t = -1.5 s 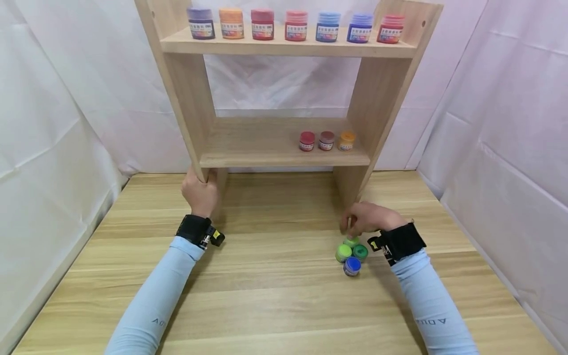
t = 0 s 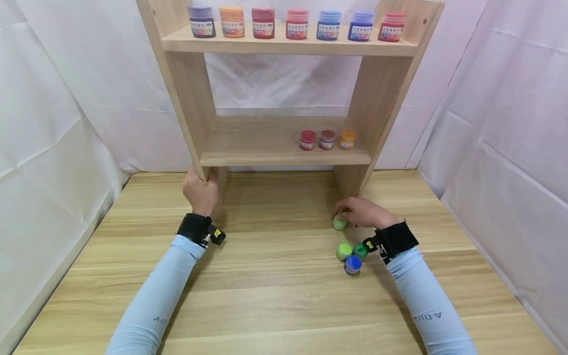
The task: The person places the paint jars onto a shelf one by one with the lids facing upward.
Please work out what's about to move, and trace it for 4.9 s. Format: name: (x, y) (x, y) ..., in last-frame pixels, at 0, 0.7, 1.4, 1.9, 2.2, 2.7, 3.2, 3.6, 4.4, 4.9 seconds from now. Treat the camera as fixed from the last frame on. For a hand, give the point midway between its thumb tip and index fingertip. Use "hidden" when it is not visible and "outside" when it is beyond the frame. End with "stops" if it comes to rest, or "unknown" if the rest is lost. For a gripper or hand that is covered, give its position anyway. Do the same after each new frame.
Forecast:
pale green lidded paint jar: (339, 223) (339, 222) (340, 222) (342, 221) (341, 216) (325, 205) (305, 172) (295, 153) (287, 144) (286, 142)
right hand: (337, 218) (336, 223) (336, 224) (339, 222) (338, 217) (325, 205) (304, 172) (292, 152) (288, 141) (286, 138)

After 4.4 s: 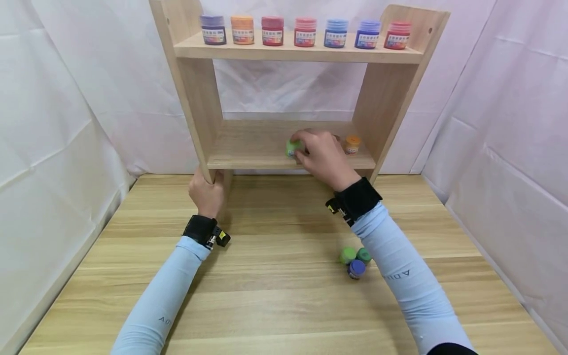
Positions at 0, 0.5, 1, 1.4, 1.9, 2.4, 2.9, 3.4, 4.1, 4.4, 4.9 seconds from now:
right hand: (294, 145) (292, 142) (292, 142) (297, 143) (314, 171) (335, 212) (353, 241) (357, 246) (358, 238) (349, 236) (343, 248)

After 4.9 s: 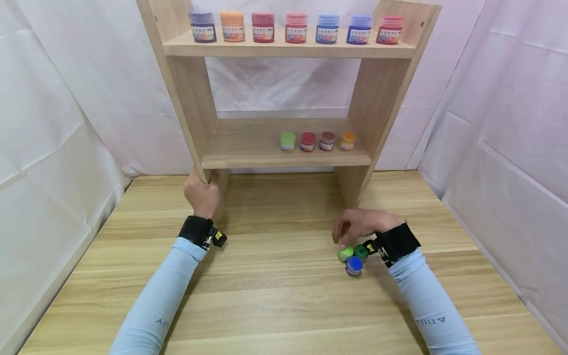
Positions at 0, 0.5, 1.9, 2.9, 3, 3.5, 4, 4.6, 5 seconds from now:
lime green lidded paint jar: (345, 253) (342, 241) (342, 222) (336, 210) (334, 211) (317, 200) (285, 182) (274, 155) (269, 150)
right hand: (340, 245) (336, 237) (339, 228) (332, 213) (330, 213) (313, 201) (283, 183) (269, 154) (266, 149)

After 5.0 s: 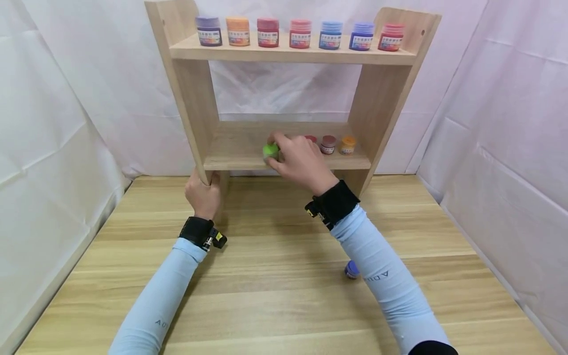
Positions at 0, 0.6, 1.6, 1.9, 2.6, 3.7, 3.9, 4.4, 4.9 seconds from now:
dark green lidded paint jar: (359, 255) (359, 255) (359, 255) (359, 255) (359, 255) (357, 252) (355, 248) (346, 232) (344, 231)
right hand: (268, 151) (268, 145) (287, 167) (307, 197) (349, 233) (356, 246) (354, 243) (343, 226) (342, 229)

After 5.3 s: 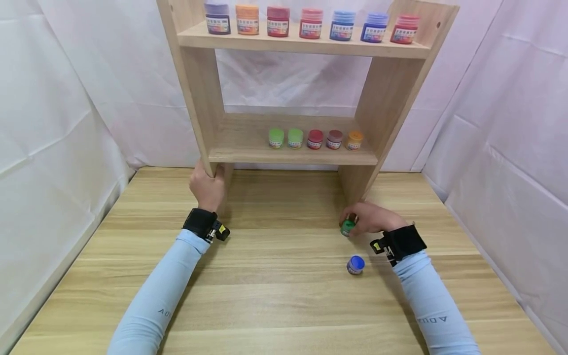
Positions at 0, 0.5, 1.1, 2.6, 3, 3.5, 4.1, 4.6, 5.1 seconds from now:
dark green lidded paint jar: (348, 228) (344, 221) (333, 205) (256, 146) (254, 141) (255, 139) stops
right hand: (346, 231) (341, 222) (330, 207) (251, 145) (250, 139) (253, 135) (253, 134) (263, 141) (312, 172)

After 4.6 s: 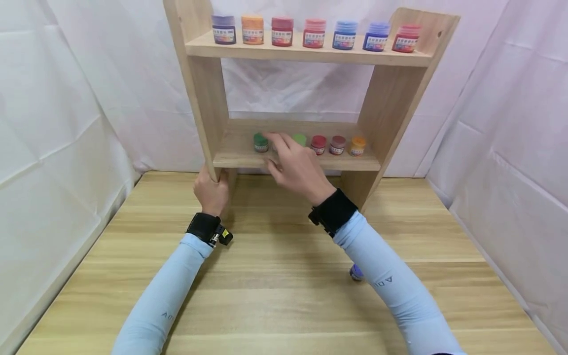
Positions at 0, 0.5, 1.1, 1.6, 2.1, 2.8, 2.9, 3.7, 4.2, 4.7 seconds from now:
small blue lidded paint jar: (356, 272) (356, 272) (356, 272) (356, 272) (361, 270) (356, 258) (355, 253) (345, 229) stops
right hand: (267, 147) (315, 177) (334, 232) (345, 262) (349, 269) (348, 259) (347, 254) (340, 226) (341, 232) (342, 232)

